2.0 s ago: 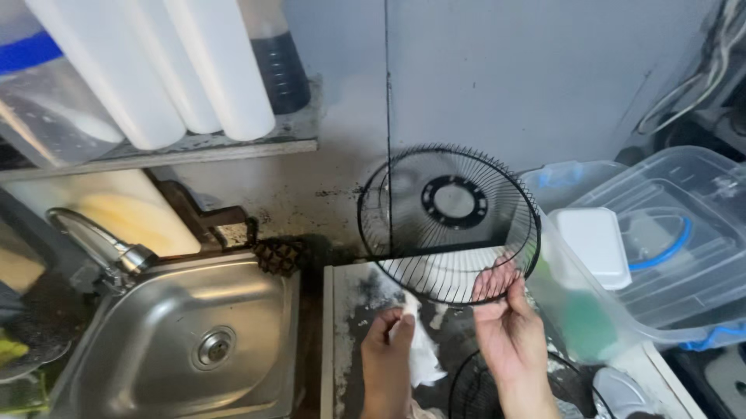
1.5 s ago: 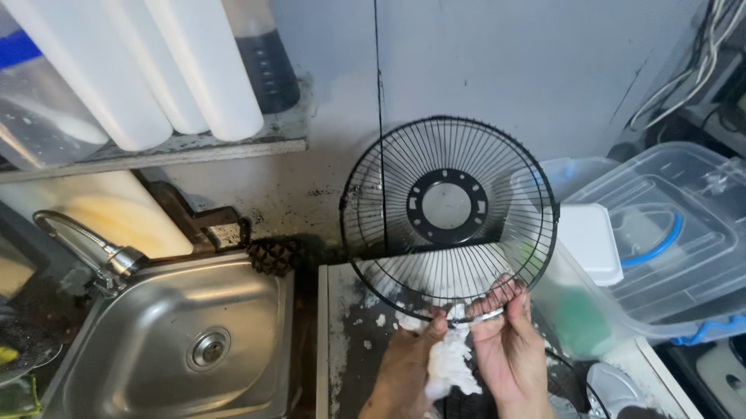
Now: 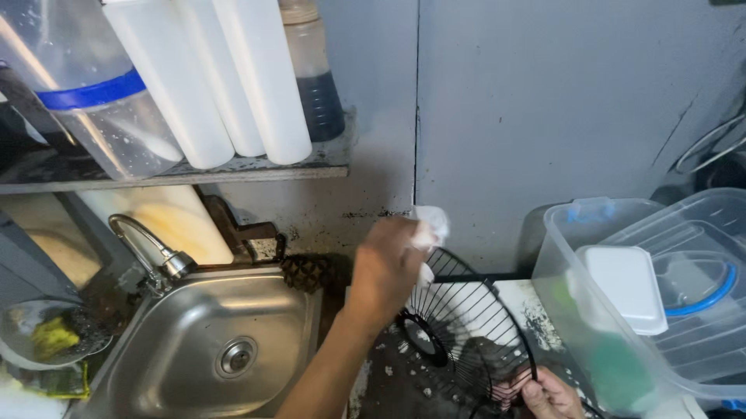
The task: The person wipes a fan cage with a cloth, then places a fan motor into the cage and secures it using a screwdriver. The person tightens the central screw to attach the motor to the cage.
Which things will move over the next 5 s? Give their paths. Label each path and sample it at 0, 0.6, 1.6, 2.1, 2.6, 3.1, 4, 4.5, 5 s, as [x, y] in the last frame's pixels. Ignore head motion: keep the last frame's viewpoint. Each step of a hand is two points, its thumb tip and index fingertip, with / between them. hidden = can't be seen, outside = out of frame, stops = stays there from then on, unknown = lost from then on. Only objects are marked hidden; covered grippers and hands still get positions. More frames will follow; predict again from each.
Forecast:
black wire fan guard with slotted hub: [449, 334] [445, 318] [449, 322] [459, 322] [471, 323] [477, 328] [518, 315] [510, 297] [501, 286]
crumpled white wiping cloth: [428, 236] [449, 377] [470, 301] [449, 345] [496, 322] [499, 343] [473, 325] [529, 400] [534, 413]
left hand: [432, 252]/[438, 241] [444, 366]/[454, 365] [453, 319]/[463, 303] [427, 364]/[445, 340] [482, 308]/[484, 296] [481, 335]/[493, 325] [460, 351]/[482, 320] [519, 403]/[542, 393] [522, 409]/[549, 393]
right hand: [527, 379]/[517, 381] [576, 328]/[529, 311] [538, 358]/[540, 312] [547, 378]/[554, 329] [565, 383]/[575, 326] [564, 386]/[573, 329] [617, 389]/[635, 334] [608, 367]/[630, 312] [601, 354]/[622, 300]

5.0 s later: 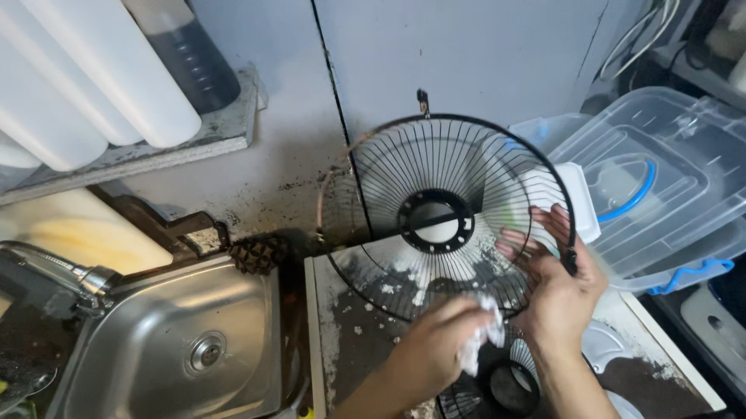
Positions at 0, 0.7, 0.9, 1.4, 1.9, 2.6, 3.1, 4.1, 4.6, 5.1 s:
black wire fan guard with slotted hub: [441, 221] [467, 216] [442, 226] [410, 280] [432, 321] [431, 336] [427, 331] [422, 340] [416, 338] [427, 302]
crumpled white wiping cloth: [483, 329] [330, 293] [334, 259] [354, 200] [376, 253] [351, 270] [367, 266] [325, 254] [350, 287] [351, 261]
left hand: [472, 328]/[493, 308] [348, 289]/[328, 272] [346, 268]/[330, 249] [352, 213]/[331, 190] [368, 267]/[372, 238] [358, 284]/[348, 259] [360, 281]/[363, 258] [366, 255]/[356, 222] [352, 305]/[349, 286] [362, 291]/[343, 256]
right hand: [535, 263]/[548, 209] [550, 263]/[562, 215] [523, 274]/[534, 222] [498, 307]/[506, 253] [516, 334]/[513, 292] [519, 352]/[510, 308] [518, 344]/[503, 291] [487, 303]/[481, 280] [508, 310]/[508, 272] [497, 262]/[489, 259]

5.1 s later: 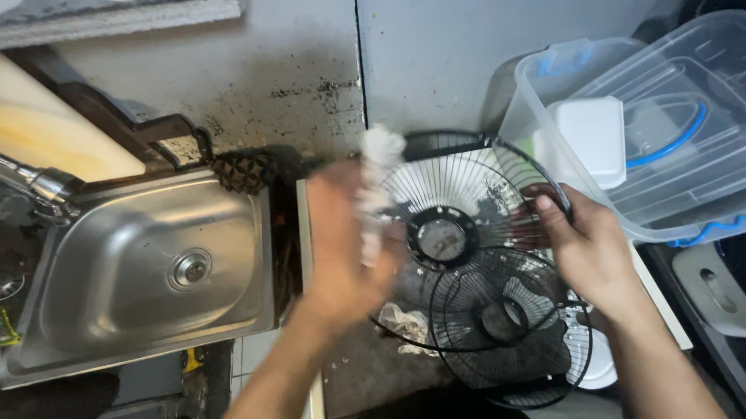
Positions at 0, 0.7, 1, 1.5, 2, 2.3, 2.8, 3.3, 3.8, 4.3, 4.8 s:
black wire fan guard with slotted hub: [455, 240] [470, 185] [458, 191] [453, 192] [469, 192] [441, 183] [392, 221] stops
crumpled white wiping cloth: [377, 186] [411, 199] [463, 222] [471, 194] [439, 210] [381, 261] [333, 360] [351, 346] [368, 333] [390, 332] hidden
left hand: [385, 222]/[368, 180] [412, 245]/[413, 223] [462, 251]/[468, 223] [474, 213]/[476, 186] [429, 208]/[434, 191] [356, 256]/[377, 250] [315, 341]/[324, 332] [417, 286]/[408, 275] [379, 324]/[378, 326] [393, 333]/[380, 321] [419, 374]/[416, 350]
right hand: [538, 201]/[525, 197] [589, 188]/[567, 183] [569, 204]/[552, 195] [558, 211]/[542, 203] [573, 201]/[559, 195] [525, 201]/[518, 196] [454, 229]/[469, 218] [440, 288]/[397, 288] [496, 376]/[485, 365] [542, 400]/[536, 389] [549, 411]/[543, 392]

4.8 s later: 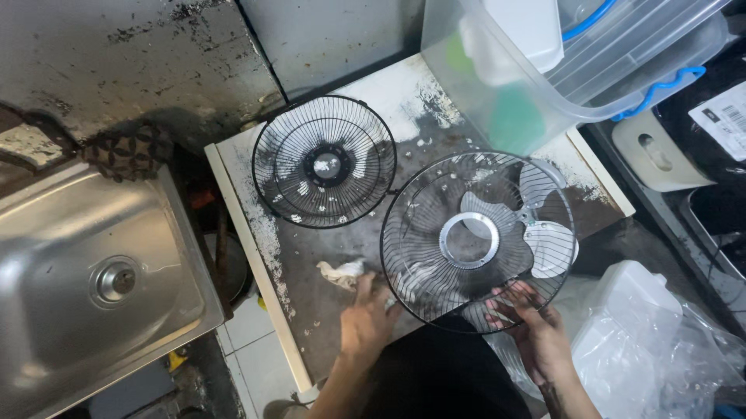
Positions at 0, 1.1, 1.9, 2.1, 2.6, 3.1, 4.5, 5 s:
black wire fan guard with open ring hub: [473, 241] [362, 283] [403, 208] [388, 196] [420, 244] [407, 296] [406, 233] [377, 193]
crumpled white wiping cloth: hidden [391, 295] [359, 310] [348, 309] [318, 304] [338, 392] [380, 349] [398, 288]
left hand: [396, 305]/[388, 283] [392, 309]/[393, 282] [345, 295]/[323, 293] [343, 293]/[328, 287] [321, 295]/[321, 287] [315, 383]/[323, 360] [370, 341]/[371, 337] [372, 334]/[362, 323]
right hand: [521, 301]/[513, 285] [430, 302]/[415, 299] [471, 257]/[452, 238] [455, 250]/[437, 233] [471, 235]/[461, 247] [453, 265]/[444, 270] [465, 248]/[453, 252] [452, 197]/[442, 194]

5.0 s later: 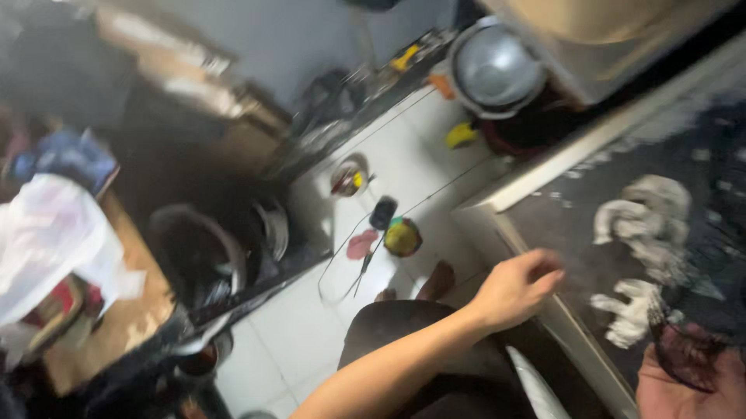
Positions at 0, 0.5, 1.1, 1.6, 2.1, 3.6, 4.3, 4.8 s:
black wire fan guard with open ring hub: [694, 250] [540, 191] [401, 286] [381, 277] [405, 216] [410, 219] [415, 214] [415, 214]
fan motor with power cord: [382, 212] [382, 212] [382, 212] [382, 212] [382, 212] [380, 231] stops
left hand: [558, 276]/[556, 261] [353, 322]/[354, 322] [303, 311]/[321, 308] [331, 302]/[331, 287] [365, 259]/[366, 245] [373, 227]/[377, 219] [375, 244]/[379, 222] [374, 248]/[365, 222]
right hand: [727, 357]/[723, 342] [576, 263]/[559, 265] [419, 342]/[419, 337] [398, 328]/[401, 317] [415, 251]/[414, 245] [424, 250]/[421, 242] [423, 244]/[419, 238] [424, 242]/[419, 236]

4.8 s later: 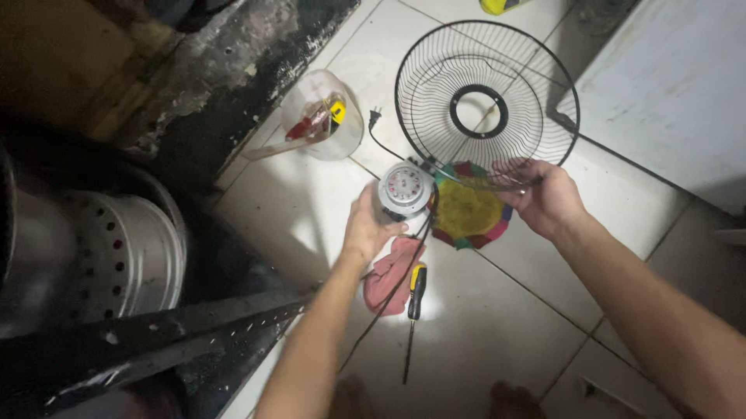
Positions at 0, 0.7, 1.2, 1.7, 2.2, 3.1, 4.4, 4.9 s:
black wire fan guard with open ring hub: [481, 109] [486, 103] [495, 95] [494, 98] [442, 160] [423, 173] stops
fan motor with power cord: [404, 189] [406, 187] [415, 178] [425, 179] [421, 174] stops
left hand: [411, 225]/[373, 175] [404, 366]/[401, 353] [429, 195]/[403, 151] [443, 193]/[416, 137] [319, 108]/[323, 115] [341, 167]/[343, 142] [339, 173]/[326, 157] [362, 193]/[377, 187]
right hand: [522, 168]/[507, 160] [523, 167]/[507, 159] [527, 160]/[511, 151] [532, 161]/[513, 153] [518, 161]/[498, 155] [481, 150]/[470, 154] [482, 156]/[477, 152] [421, 189]/[417, 145]

